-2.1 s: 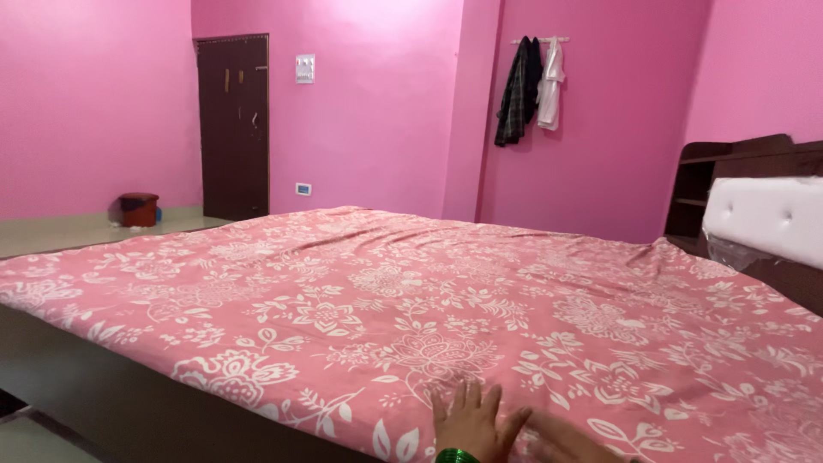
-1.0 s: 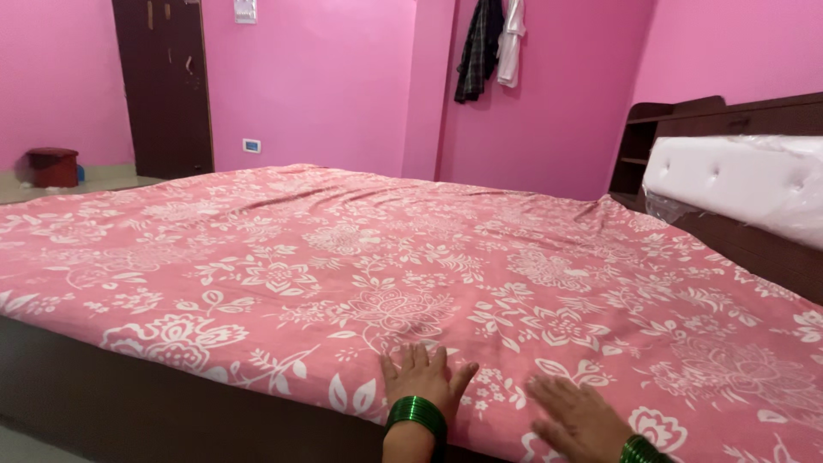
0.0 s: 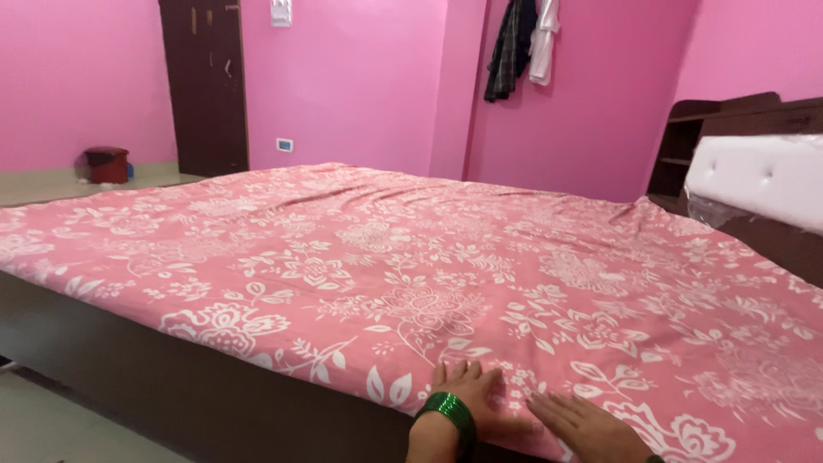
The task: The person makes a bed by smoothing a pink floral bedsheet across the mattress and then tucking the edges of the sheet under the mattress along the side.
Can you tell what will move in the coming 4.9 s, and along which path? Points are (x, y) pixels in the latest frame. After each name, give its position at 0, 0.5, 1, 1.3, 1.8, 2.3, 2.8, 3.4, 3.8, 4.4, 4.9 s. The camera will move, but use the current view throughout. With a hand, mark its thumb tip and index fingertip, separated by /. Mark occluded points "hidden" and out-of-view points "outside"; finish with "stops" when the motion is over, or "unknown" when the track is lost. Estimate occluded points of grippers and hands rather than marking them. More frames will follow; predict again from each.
pink floral bedsheet: (431, 277) (436, 277) (431, 280) (433, 281) (439, 281) (428, 277) (457, 275) (468, 278) (454, 252) (461, 303) (394, 275)
left hand: (531, 427)/(496, 373) (502, 444)/(498, 372) outside/(569, 395) outside/(574, 400) (569, 453)/(550, 374) (490, 370)/(454, 342) (483, 334)/(454, 305) (465, 349)/(443, 317) (467, 345)/(446, 308) (464, 334)/(444, 317) (378, 312)/(361, 301)
right hand: (556, 453)/(534, 398) (555, 455)/(535, 400) (612, 435)/(592, 411) (639, 421)/(629, 385) (624, 417)/(604, 383) (527, 420)/(508, 383) (518, 373)/(511, 343) (506, 353)/(490, 322) (506, 369)/(490, 328) (477, 361)/(488, 337) (474, 352)/(484, 329)

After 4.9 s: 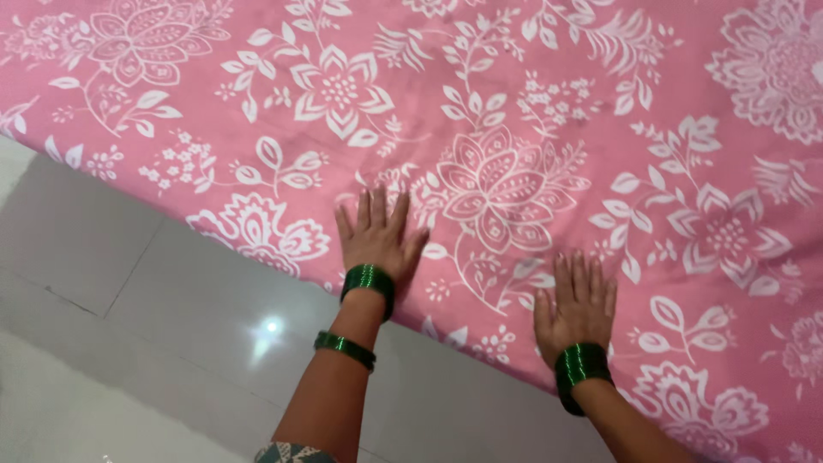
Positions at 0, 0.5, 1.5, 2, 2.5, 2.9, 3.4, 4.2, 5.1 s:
pink floral bedsheet: (457, 148) (434, 114) (405, 132) (384, 170) (382, 170) (365, 155) (362, 140) (344, 136) (318, 145)
left hand: (432, 231)/(410, 191) (418, 225)/(397, 187) (413, 231)/(394, 194) (411, 229)/(394, 191) (410, 230)/(393, 193) (406, 230)/(388, 193) (296, 229)/(251, 242) (210, 191)/(232, 194) (288, 193)/(263, 163)
right hand: (540, 291)/(563, 252) (541, 288)/(563, 251) (539, 291)/(561, 255) (535, 285)/(560, 252) (449, 241)/(471, 209) (447, 249)/(463, 216) (447, 248)/(462, 215) (447, 248)/(462, 214) (438, 247)/(455, 215)

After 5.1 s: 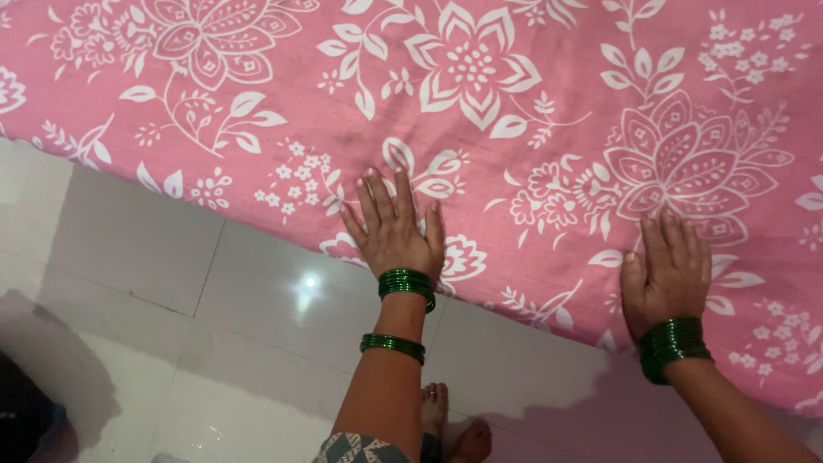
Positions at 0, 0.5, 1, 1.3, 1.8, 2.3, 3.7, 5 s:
pink floral bedsheet: (463, 141) (466, 148) (445, 132) (382, 139) (329, 130) (306, 74) (205, 14) (152, 49)
left hand: (433, 204)/(397, 168) (429, 201)/(396, 165) (431, 203)/(396, 166) (422, 214)/(392, 170) (291, 152)/(273, 107) (287, 153)/(269, 105) (161, 165)/(105, 157) (153, 178)/(175, 121)
right hand: (625, 255)/(641, 213) (447, 219)/(447, 180) (448, 225)/(447, 184) (451, 228)/(451, 188) (445, 220)/(444, 179) (439, 215)/(443, 175) (255, 214)/(268, 214) (196, 216)/(192, 147)

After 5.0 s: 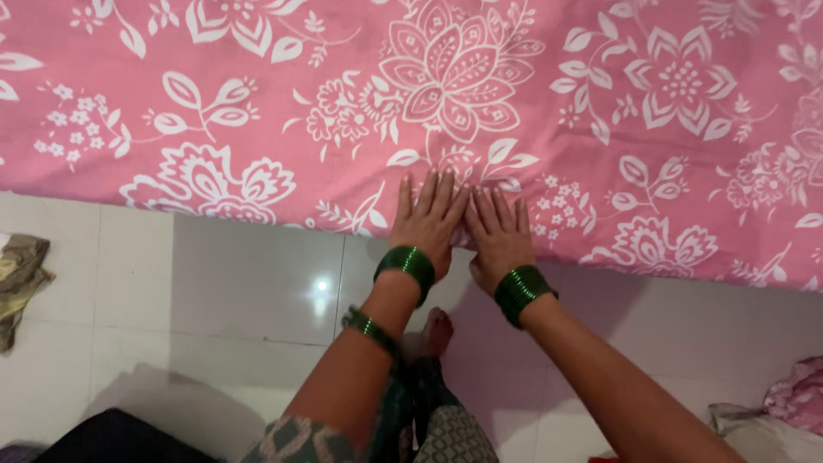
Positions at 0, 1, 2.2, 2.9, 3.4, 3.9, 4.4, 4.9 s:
pink floral bedsheet: (424, 122) (398, 126) (377, 29) (313, 20) (277, 10) (261, 63) (286, 109) (279, 82)
left hand: (441, 236)/(465, 183) (386, 224)/(401, 180) (362, 214)/(360, 166) (245, 197)/(245, 149) (202, 188)/(195, 137) (182, 185)/(185, 135) (180, 192)/(195, 144) (194, 187)/(193, 141)
right hand: (475, 260)/(469, 201) (424, 228)/(409, 181) (376, 235)/(368, 173) (269, 222)/(257, 160) (224, 214)/(206, 154) (222, 215)/(197, 151) stops

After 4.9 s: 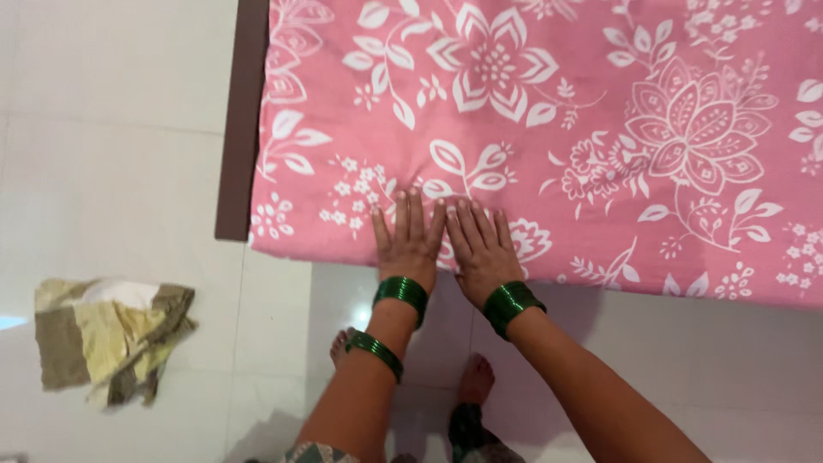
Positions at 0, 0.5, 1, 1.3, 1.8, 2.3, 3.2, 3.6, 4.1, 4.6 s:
pink floral bedsheet: (540, 141) (535, 88) (509, 56) (491, 51) outside outside outside outside outside (480, 18)
left hand: (432, 239)/(441, 197) (321, 244)/(356, 207) (323, 228)/(294, 168) (345, 172)/(274, 146) (349, 154)/(277, 138) (328, 91)/(266, 43) (287, 53)/(270, 8) (292, 53)/(281, 16) (294, 47)/(287, 24) (296, 57)/(288, 22)
right hand: (459, 268)/(454, 212) (373, 272)/(382, 212) (382, 171)/(398, 131) (384, 159)/(411, 123) (384, 161)/(408, 124) (391, 167)/(415, 132) (297, 75)/(296, 37) (300, 55)/(301, 30) (300, 56)/(303, 23) (292, 176)/(315, 140)

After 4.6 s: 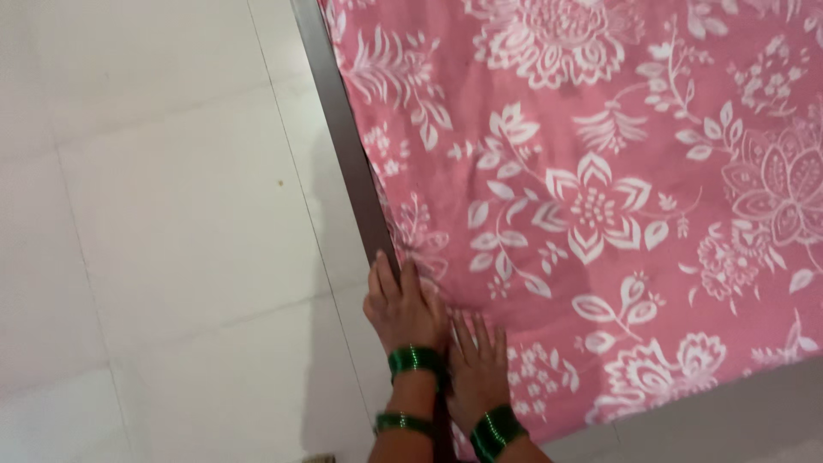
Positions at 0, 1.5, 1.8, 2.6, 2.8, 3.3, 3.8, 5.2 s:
pink floral bedsheet: (579, 193) (577, 197) (551, 170) (561, 116) (555, 119) (547, 109) (539, 46) (500, 66)
left hand: (430, 291)/(407, 259) (450, 280)/(429, 243) (453, 282)/(432, 248) (451, 285)/(429, 250) (448, 290)/(425, 253) (444, 300)/(428, 252) (383, 172)/(416, 155) (390, 155)/(416, 152)
right hand: (449, 380)/(451, 334) (436, 374)/(444, 345) (440, 379)/(449, 356) (432, 379)/(442, 357) (433, 366)/(440, 344) (433, 362)/(445, 331) (403, 187)/(429, 175) (400, 198)/(428, 156)

